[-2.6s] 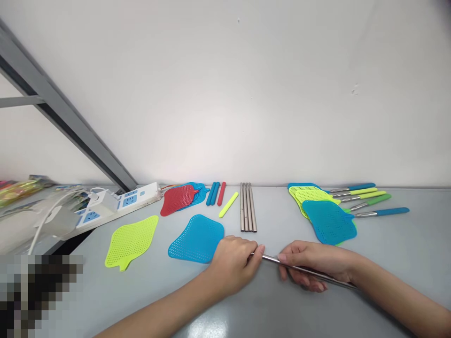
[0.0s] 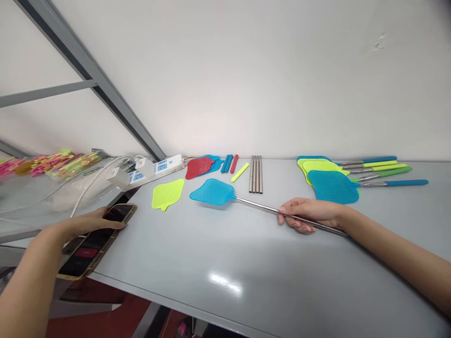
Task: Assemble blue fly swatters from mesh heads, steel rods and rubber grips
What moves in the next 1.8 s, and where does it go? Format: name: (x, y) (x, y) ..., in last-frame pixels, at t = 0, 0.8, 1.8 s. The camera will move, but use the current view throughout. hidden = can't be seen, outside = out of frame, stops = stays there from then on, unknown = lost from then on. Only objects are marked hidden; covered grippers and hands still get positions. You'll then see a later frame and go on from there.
blue fly swatter with steel rod: (256, 205) (259, 206) (270, 213)

